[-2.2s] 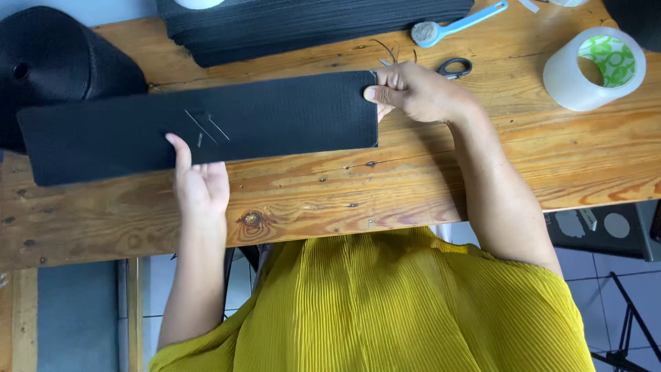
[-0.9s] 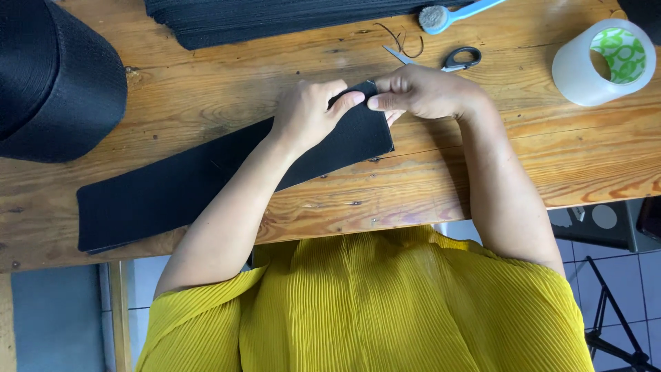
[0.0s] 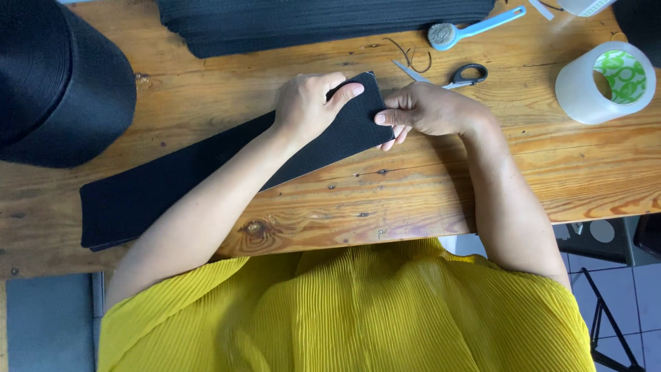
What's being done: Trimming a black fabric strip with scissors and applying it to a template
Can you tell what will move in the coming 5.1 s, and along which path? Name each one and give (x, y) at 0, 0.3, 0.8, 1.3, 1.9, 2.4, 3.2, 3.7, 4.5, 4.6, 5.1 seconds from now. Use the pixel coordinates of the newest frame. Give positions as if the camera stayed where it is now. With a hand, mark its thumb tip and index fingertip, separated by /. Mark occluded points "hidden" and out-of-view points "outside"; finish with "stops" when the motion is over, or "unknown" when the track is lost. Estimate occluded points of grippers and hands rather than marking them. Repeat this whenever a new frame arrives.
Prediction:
long black fabric strip: (229, 160) (230, 153) (231, 151) (229, 151) (229, 152) (229, 151) stops
left hand: (361, 84)/(331, 102) (360, 75)/(330, 92) (360, 72)/(331, 92) (362, 75)/(327, 94) (361, 75)/(326, 96) (361, 70)/(327, 92) (352, 68)/(330, 91) (349, 67)/(329, 92) (349, 69)/(320, 88) stops
right hand: (374, 123)/(389, 139) (375, 112)/(387, 128) (380, 85)/(380, 88) (369, 82)/(380, 95) (368, 84)/(381, 93) (379, 74)/(381, 96) (384, 122)/(387, 133) (383, 122)/(390, 133) (426, 78)/(432, 96) (431, 78)/(435, 93) (457, 114)/(466, 75)

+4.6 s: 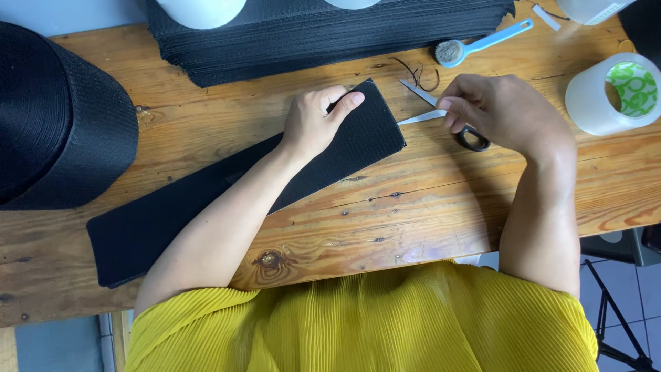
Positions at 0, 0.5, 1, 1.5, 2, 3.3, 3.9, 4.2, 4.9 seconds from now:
black-handled scissors: (442, 111) (442, 111) (446, 110) (455, 111) (465, 88) (426, 114) (412, 79) (419, 82) (412, 96)
left hand: (359, 95)/(327, 113) (359, 93)/(331, 114) (359, 92)/(331, 113) (358, 92)/(331, 114) (359, 93)/(331, 115) (359, 93)/(338, 116) (364, 94)/(339, 119) stops
right hand: (444, 102)/(448, 116) (470, 134)/(477, 92) (473, 138)/(478, 87) (477, 117)/(481, 109) (486, 103)/(478, 94) (416, 140)/(433, 124) (412, 122)/(429, 100) (426, 136)/(446, 112) (425, 146)/(444, 122)

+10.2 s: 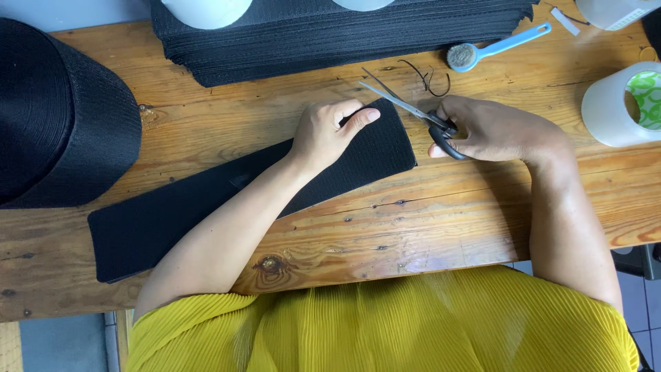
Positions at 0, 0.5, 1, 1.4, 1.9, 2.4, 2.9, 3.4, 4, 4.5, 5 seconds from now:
right hand: (434, 154)/(447, 136) (427, 157)/(440, 132) (421, 157)/(438, 132) (418, 157)/(431, 128) (416, 159)/(410, 113) (439, 147)/(437, 128) (433, 146)/(443, 127) (437, 145)/(446, 128) (434, 142)/(445, 126) (431, 143)/(444, 128) (435, 150)/(451, 123)

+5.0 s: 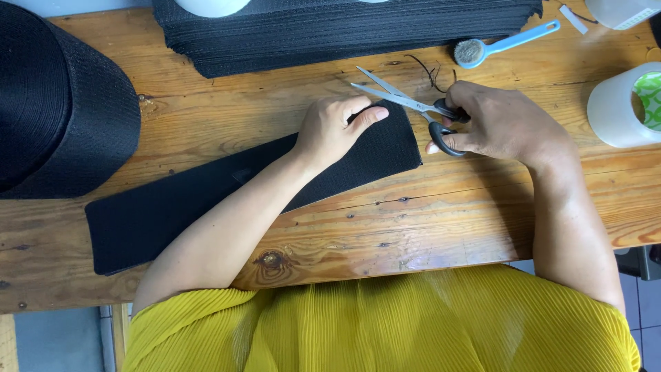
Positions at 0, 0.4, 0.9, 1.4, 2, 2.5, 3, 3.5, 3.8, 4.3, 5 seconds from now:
black-handled scissors: (419, 106) (416, 104) (414, 106) (433, 99) (433, 107) (429, 113) stops
left hand: (385, 111)/(355, 127) (386, 110)/(355, 127) (387, 116)/(368, 125) (385, 111)/(357, 128) (384, 112)/(350, 127) (386, 112)/(352, 128) (386, 115)/(372, 124) (387, 114)/(360, 128) (387, 114)/(359, 128) (386, 114)/(370, 125) (385, 114)/(354, 128)
right hand: (440, 147)/(456, 120) (436, 138)/(454, 117) (441, 139)/(457, 118) (444, 146)/(456, 122) (448, 152)/(463, 136) (447, 156)/(461, 138) (449, 155)/(461, 129) (444, 156)/(457, 132) (441, 156)/(461, 132) (443, 156)/(462, 128) (443, 153)/(461, 141)

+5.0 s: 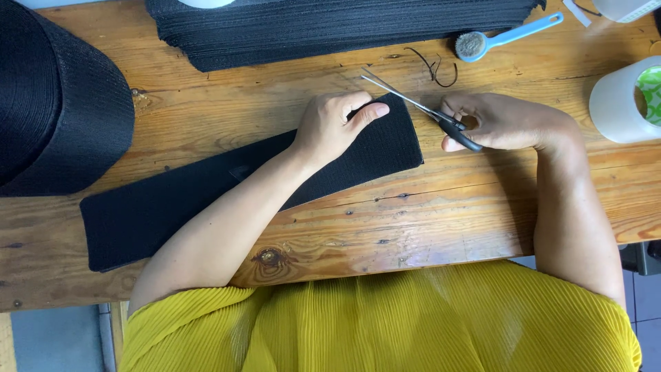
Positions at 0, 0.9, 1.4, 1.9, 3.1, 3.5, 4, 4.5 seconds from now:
black-handled scissors: (427, 111) (426, 104) (426, 104) (422, 103) (424, 102) (423, 102) (423, 102) (446, 72)
left hand: (385, 109)/(353, 123) (386, 107)/(358, 123) (385, 107)/(361, 123) (385, 107)/(361, 121) (387, 109)/(366, 120) (387, 109)/(366, 118) (388, 111)/(360, 122) (388, 112)/(359, 125)
right hand: (443, 149)/(462, 136) (439, 150)/(460, 123) (441, 148)/(461, 122) (440, 145)/(455, 122) (441, 143)/(464, 116) (442, 139)/(464, 117) (441, 143)/(463, 115) (452, 122)/(469, 100)

